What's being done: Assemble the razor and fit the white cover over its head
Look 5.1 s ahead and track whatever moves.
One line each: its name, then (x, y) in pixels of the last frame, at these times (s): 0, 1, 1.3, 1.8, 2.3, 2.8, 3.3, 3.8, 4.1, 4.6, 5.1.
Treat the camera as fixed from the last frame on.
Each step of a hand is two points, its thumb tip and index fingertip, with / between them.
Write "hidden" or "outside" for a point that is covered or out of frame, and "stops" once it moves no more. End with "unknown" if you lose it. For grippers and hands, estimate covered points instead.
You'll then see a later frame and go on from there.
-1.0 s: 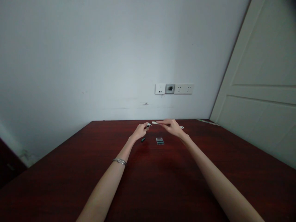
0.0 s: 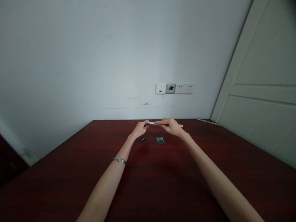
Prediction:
white toothbrush: (165, 125) (156, 125) (156, 126) (156, 126) (156, 127) (157, 126) (157, 127) stops
left hand: (148, 127)/(150, 126) (152, 130)/(152, 128) (152, 131)/(153, 127) (152, 131)/(153, 126) (152, 131)/(153, 126) (151, 130)/(152, 126) (152, 131)/(153, 125) (152, 131)/(153, 126) (152, 131)/(152, 126) (151, 129)/(152, 125) (150, 128)/(151, 126)
right hand: (160, 125)/(154, 123) (155, 124)/(153, 118) (154, 125)/(151, 120) (154, 125)/(151, 119) (154, 126)/(152, 120) (156, 125)/(153, 120) (157, 126)/(153, 120) (157, 127)/(154, 120) (158, 128)/(154, 122) stops

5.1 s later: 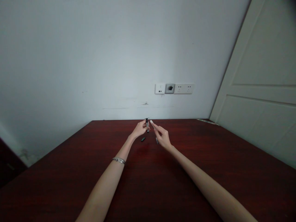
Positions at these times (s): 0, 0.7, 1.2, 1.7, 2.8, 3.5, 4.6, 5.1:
white toothbrush: (157, 129) (161, 126) (166, 126) stops
right hand: (156, 129)/(153, 123) (157, 124)/(154, 122) stops

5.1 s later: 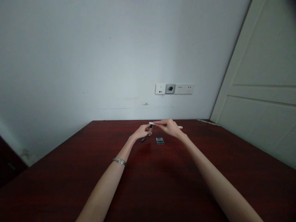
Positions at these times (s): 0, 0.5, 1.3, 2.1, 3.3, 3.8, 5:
white toothbrush: (165, 125) (167, 124) (165, 125) (158, 127) (157, 134) (164, 124) (169, 122)
right hand: (157, 125)/(154, 122) (159, 123)/(155, 121) (159, 123)/(155, 120) (154, 125)/(151, 120) (153, 125)/(149, 123) (158, 122)/(154, 119) (162, 121)/(160, 120)

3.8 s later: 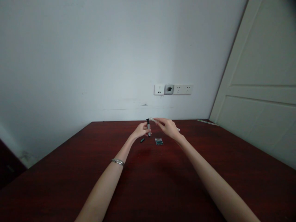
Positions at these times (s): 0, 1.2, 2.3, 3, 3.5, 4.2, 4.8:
white toothbrush: (163, 124) (168, 122) (168, 122) (160, 125) (158, 127) (154, 130) (159, 124)

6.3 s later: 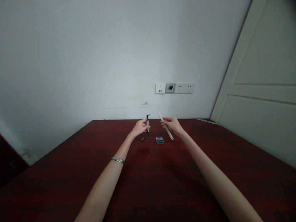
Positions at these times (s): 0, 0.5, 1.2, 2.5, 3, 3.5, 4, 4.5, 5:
white toothbrush: (165, 126) (160, 143) (157, 152) stops
razor blade cartridge: (160, 141) (160, 141) (160, 141) (160, 141) (160, 141) (159, 141) (159, 140) (159, 140) (159, 134)
left hand: (150, 127)/(149, 124) (146, 126)/(145, 124) (148, 128)/(148, 126) (149, 129)/(150, 127) (151, 131)/(152, 128) (151, 131)/(152, 128) (151, 131)/(152, 129) (151, 131)/(150, 130) (152, 131)/(151, 132)
right hand: (162, 122)/(160, 119) (157, 143)/(153, 140) (154, 153)/(151, 153) (160, 133)/(157, 132) (161, 138)/(159, 139) (160, 140)/(160, 141) (159, 139)/(159, 142) (160, 139)/(160, 141) (160, 134)/(159, 136)

